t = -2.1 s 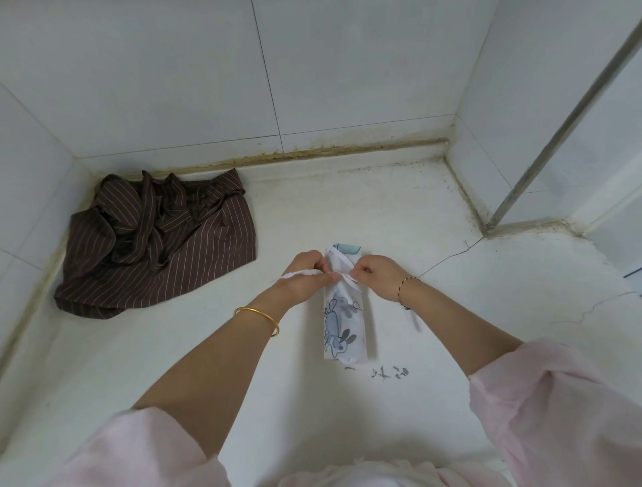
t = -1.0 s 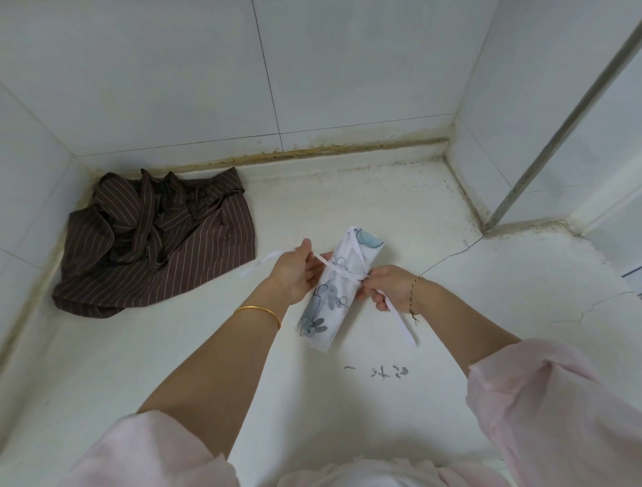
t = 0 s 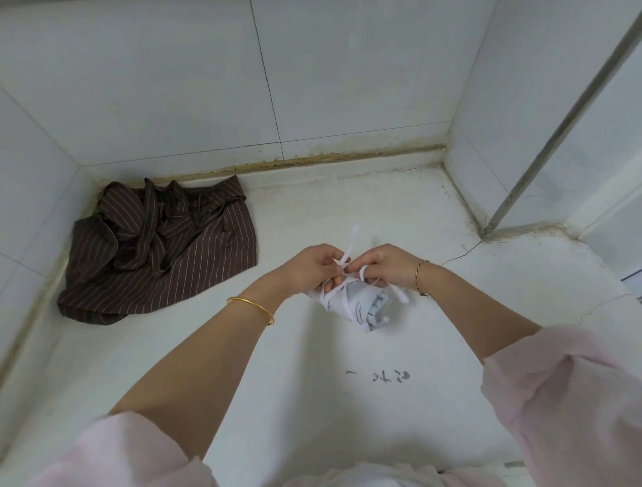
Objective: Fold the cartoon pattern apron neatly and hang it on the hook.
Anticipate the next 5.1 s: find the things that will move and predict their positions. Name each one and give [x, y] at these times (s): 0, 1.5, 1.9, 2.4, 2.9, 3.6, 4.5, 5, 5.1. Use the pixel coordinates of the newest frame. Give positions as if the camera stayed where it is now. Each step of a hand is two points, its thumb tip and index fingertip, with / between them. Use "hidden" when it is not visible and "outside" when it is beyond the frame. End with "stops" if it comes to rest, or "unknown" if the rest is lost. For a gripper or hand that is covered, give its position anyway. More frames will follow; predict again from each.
white cartoon pattern apron: [347, 295] [344, 301] [343, 294] [354, 281] [358, 278] [349, 297] [352, 293] stops
left hand: [337, 268]/[348, 264] [335, 261]/[335, 272] [341, 271]/[332, 253] [358, 272]/[347, 273] [330, 267]/[322, 275] [360, 286]/[361, 280] [361, 283]/[359, 276] [369, 286]/[368, 279] [360, 281]/[357, 273]
right hand: [365, 273]/[347, 273] [352, 279]/[358, 265] [348, 272]/[347, 281] [360, 266]/[360, 269] [388, 273]/[385, 267] [367, 272]/[366, 268] [367, 277]/[364, 275] [370, 276]/[369, 277] [375, 273]/[372, 274]

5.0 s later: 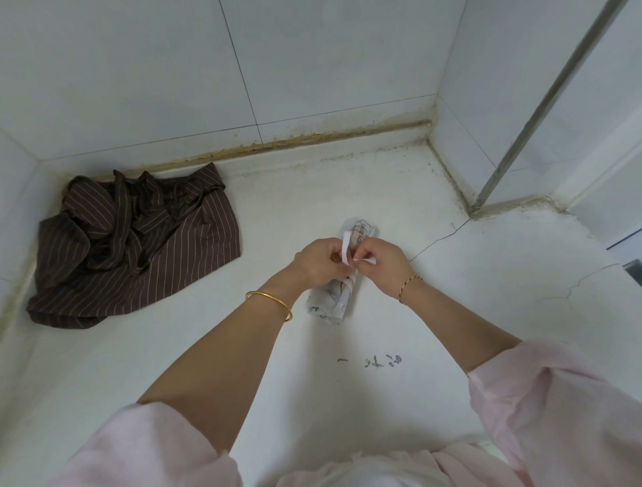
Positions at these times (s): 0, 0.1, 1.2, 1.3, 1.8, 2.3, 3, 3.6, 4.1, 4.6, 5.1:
left hand: [356, 272]/[354, 264] [347, 267]/[343, 259] [340, 262]/[346, 252] [339, 261]/[345, 251] [329, 266]/[336, 264] [334, 268]/[329, 271] [325, 284]/[324, 285] [328, 275]/[330, 271] [332, 274]/[330, 272] [321, 275]/[317, 275] [348, 276]/[330, 262]
right hand: [358, 261]/[356, 263] [362, 257]/[359, 259] [350, 269]/[348, 273] [350, 271]/[349, 276] [345, 271]/[342, 272] [345, 275]/[348, 274] [346, 274]/[347, 269] [343, 269]/[339, 272] [344, 271]/[343, 266] [346, 272]/[351, 267] [361, 268]/[354, 269]

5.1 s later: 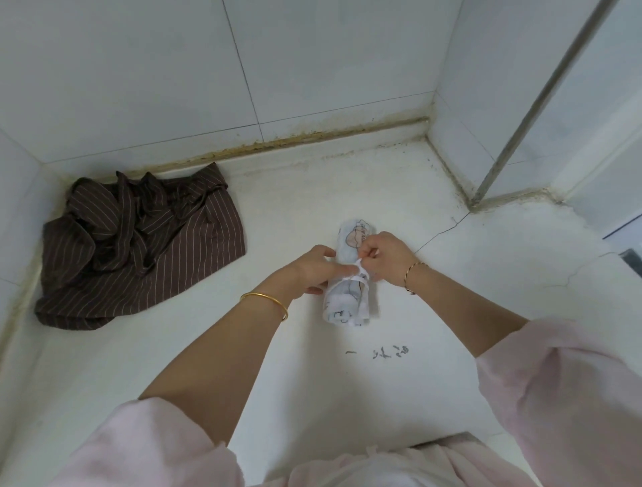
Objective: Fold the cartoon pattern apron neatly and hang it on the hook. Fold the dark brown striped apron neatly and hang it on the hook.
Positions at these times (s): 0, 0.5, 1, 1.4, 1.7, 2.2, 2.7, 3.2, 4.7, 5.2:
white cartoon pattern apron: [349, 275] [485, 235] outside hidden hidden hidden hidden hidden hidden hidden
dark brown striped apron: [147, 242] [147, 242] [147, 242] [147, 242] [147, 242] [147, 242] [147, 242] [147, 242] [147, 242] [177, 252]
left hand: [355, 269]/[337, 257] [475, 220]/[473, 227] outside unknown
right hand: [368, 261]/[361, 263] [460, 254]/[484, 207] outside unknown

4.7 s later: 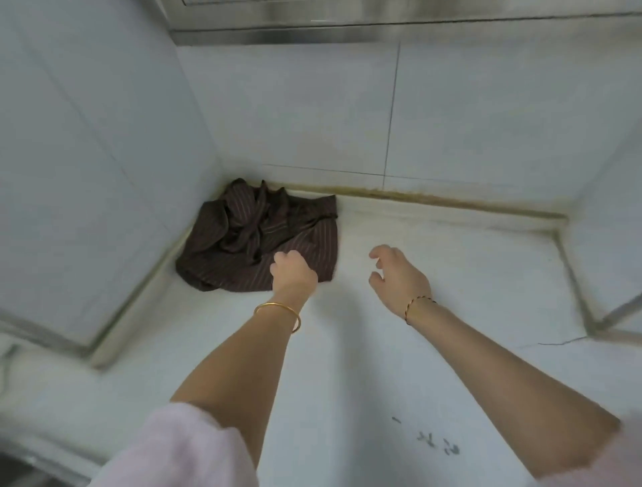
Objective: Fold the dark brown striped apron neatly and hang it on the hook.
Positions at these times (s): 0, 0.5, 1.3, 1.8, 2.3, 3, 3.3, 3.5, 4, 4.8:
dark brown striped apron: [261, 241] [277, 258] [297, 346] [293, 345] [282, 351] [285, 350] [292, 354] [285, 353] [289, 358] outside
left hand: [303, 271]/[295, 258] [299, 302]/[305, 289] [270, 235]/[273, 234] [269, 294]/[254, 311] [267, 328]/[275, 288] [247, 353]/[249, 342] [245, 341]/[260, 323] [261, 312]/[265, 308] [271, 287]/[287, 269] outside
right hand: [377, 268]/[372, 250] [311, 274]/[306, 255] [369, 280]/[368, 277] [345, 282]/[337, 262] [329, 317]/[328, 318] [293, 367]/[308, 388] [310, 335]/[298, 332] [296, 337]/[298, 353] [375, 292]/[366, 286] outside

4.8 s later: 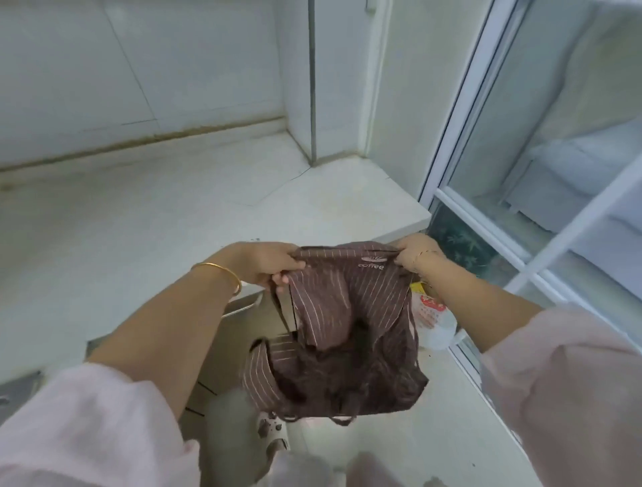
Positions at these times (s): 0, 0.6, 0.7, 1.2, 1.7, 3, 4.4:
dark brown striped apron: [341, 331] [330, 282] [321, 303] [302, 301] [289, 304] [156, 235] [211, 213]
left hand: [302, 269]/[305, 274] [238, 204]/[260, 182] [257, 288]/[269, 288] [209, 216]/[230, 184] [191, 227]/[211, 216] outside [198, 215]/[193, 206]
right hand: [404, 259]/[397, 254] [407, 196]/[392, 176] [376, 287]/[369, 286] [379, 202]/[363, 180] [353, 209]/[334, 211] [99, 78]/[95, 79] [233, 196]/[241, 198]

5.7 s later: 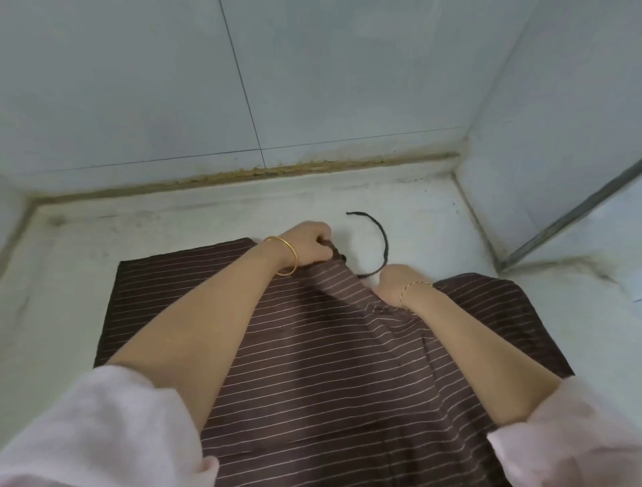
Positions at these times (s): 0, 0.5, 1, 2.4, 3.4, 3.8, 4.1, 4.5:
dark brown striped apron: [316, 367] [323, 370] [322, 357] [322, 377] [270, 369] [261, 376] [251, 399] [250, 393]
left hand: [326, 252]/[323, 249] [315, 224]/[355, 196] [317, 206]/[327, 177] [379, 298]/[374, 261] [462, 328]/[433, 323] [423, 318]/[425, 304] [398, 319]/[392, 304] [426, 352]/[429, 322]
right hand: [372, 283]/[382, 289] [358, 283]/[347, 288] [385, 239]/[382, 240] [506, 250]/[514, 261] [507, 337]/[501, 327] [486, 346]/[464, 337] [422, 331]/[439, 370] [567, 316]/[570, 322]

